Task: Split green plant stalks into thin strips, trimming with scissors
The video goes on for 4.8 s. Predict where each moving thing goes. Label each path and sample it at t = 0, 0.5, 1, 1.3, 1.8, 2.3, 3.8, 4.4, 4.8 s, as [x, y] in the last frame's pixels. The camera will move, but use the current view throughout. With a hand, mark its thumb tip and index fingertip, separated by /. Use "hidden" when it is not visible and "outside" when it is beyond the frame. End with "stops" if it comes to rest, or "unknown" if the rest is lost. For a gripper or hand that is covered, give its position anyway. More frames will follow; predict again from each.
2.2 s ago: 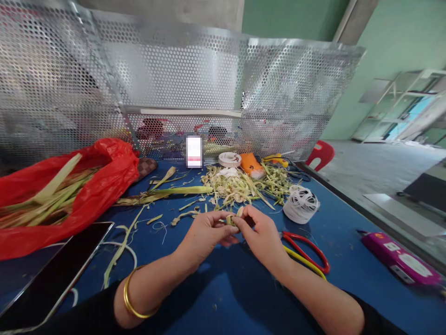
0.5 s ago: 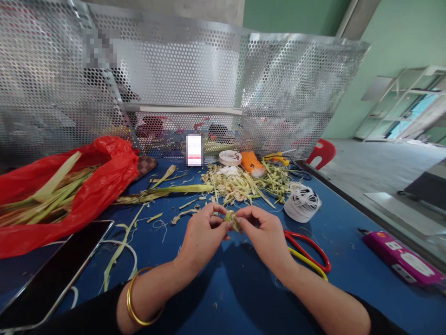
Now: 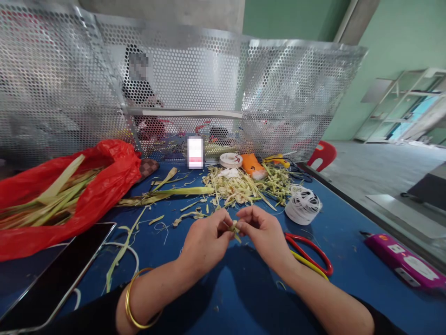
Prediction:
left hand: [232, 233]/[233, 231] [235, 232]/[235, 225] [236, 227]/[233, 219] [232, 235]/[237, 225] [231, 238]/[234, 212] [232, 234]/[246, 227] [241, 231]/[238, 240] [246, 234]/[240, 248] [245, 235]/[243, 245]
right hand: [239, 224]/[238, 219] [235, 227]/[237, 223] [237, 224]/[239, 218] [237, 226]/[240, 216] [236, 230]/[233, 232] [237, 219]/[240, 228] [237, 218]/[239, 225] [242, 216]/[244, 227] [243, 212]/[244, 223]

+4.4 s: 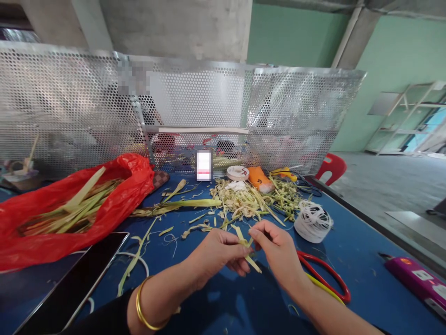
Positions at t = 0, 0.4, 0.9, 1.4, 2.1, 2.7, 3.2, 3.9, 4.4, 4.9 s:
woven green leaf cross: [246, 248] [246, 247] [239, 229] [239, 231] [238, 230] [235, 230] [237, 231] [236, 229] [239, 232] [241, 234]
left hand: [256, 249]/[251, 263] [255, 250]/[253, 260] [245, 228]/[242, 245] [245, 231]/[243, 243] [245, 231]/[243, 242] [244, 227]/[243, 238] [244, 225]/[243, 228] [245, 225]/[244, 227] [251, 233]/[249, 236] [247, 227]/[245, 238]
right hand: [251, 230]/[254, 241] [252, 226]/[253, 237] [229, 246]/[227, 252] [235, 242]/[233, 253] [236, 241]/[237, 255] [235, 246]/[237, 256] [230, 255]/[231, 272] [243, 243]/[249, 262] [248, 238]/[255, 259] [250, 248]/[252, 263]

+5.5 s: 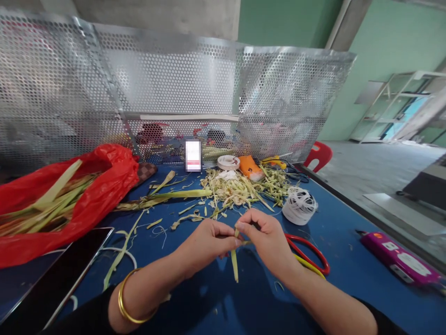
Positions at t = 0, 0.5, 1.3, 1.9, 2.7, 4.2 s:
woven green leaf cross: [235, 248] [241, 247] [225, 218] [231, 234] [227, 219] [226, 220]
left hand: [243, 242]/[242, 253] [242, 241]/[236, 255] [237, 221]/[233, 223] [239, 222]/[236, 238] [234, 223]/[237, 221] [230, 220]/[229, 214]
right hand: [238, 224]/[239, 232] [242, 219]/[244, 230] [230, 230]/[237, 247] [237, 216]/[239, 225] [230, 243]/[221, 239] [231, 228]/[236, 234]

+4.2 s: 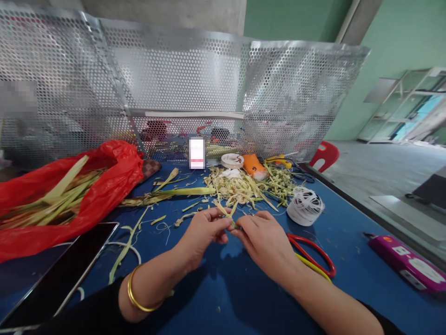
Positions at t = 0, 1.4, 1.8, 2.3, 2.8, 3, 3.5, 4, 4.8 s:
woven green leaf cross: [230, 219] [243, 248] [241, 235] [229, 220] [228, 216] [229, 213] [234, 216] [233, 219] [231, 224]
left hand: [234, 219]/[233, 213] [249, 236]/[233, 256] [247, 226]/[243, 244] [237, 218]/[235, 217] [227, 205]/[232, 210] [227, 203]/[229, 210] [227, 206]/[227, 215] [237, 212]/[233, 215] [236, 218]/[235, 222]
right hand: [235, 227]/[240, 233] [241, 225]/[241, 236] [248, 211]/[240, 213] [241, 222]/[244, 232] [245, 215]/[245, 220] [245, 216]/[247, 224] [244, 217]/[244, 222] [243, 219]/[244, 226] [237, 218]/[240, 232]

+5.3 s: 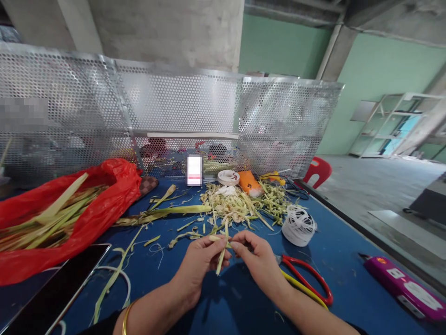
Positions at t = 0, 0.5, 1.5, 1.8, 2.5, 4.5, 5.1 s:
woven green leaf cross: [225, 245] [231, 255] [233, 261] [227, 264] [215, 279] [213, 290] [218, 305]
left hand: [230, 237]/[230, 241] [240, 249]/[238, 262] [242, 251]/[241, 256] [243, 260]/[238, 263] [223, 272]/[220, 270] [164, 185]/[159, 183] [233, 244]/[227, 252]
right hand: [231, 242]/[232, 248] [236, 242]/[243, 254] [238, 241]/[237, 245] [237, 249]/[235, 259] [216, 289]/[215, 282] [201, 318]/[216, 323] [236, 249]/[237, 246]

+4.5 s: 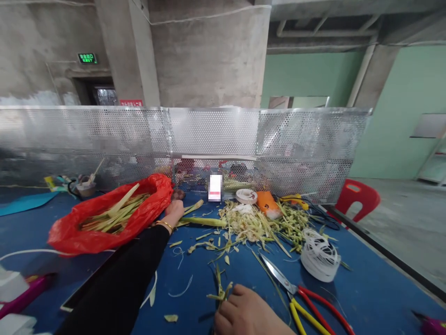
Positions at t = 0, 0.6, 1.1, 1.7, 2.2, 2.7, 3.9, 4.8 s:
woven green leaf cross: [222, 294] [223, 304] stops
red and yellow handled scissors: [297, 296] [297, 296] [297, 296] [297, 296] [297, 296] [297, 296] [283, 291] [264, 270]
short pale green leaf strip: hidden [243, 253] [250, 260] [250, 260] [242, 259] [243, 249] [232, 246] [230, 248]
left hand: [190, 197]/[187, 195] [242, 253]/[236, 260] [247, 264]/[245, 269] [251, 268]/[246, 280] [245, 263]/[244, 275] [245, 255]/[242, 262] [237, 245]/[238, 253] [238, 243]/[238, 249]
right hand: [209, 316]/[222, 327] [243, 257]/[245, 256] [256, 245]/[258, 247] [256, 245]/[255, 246] [243, 254]/[247, 258] [254, 261]/[256, 264] [281, 314]/[273, 277] [261, 273]/[259, 257]

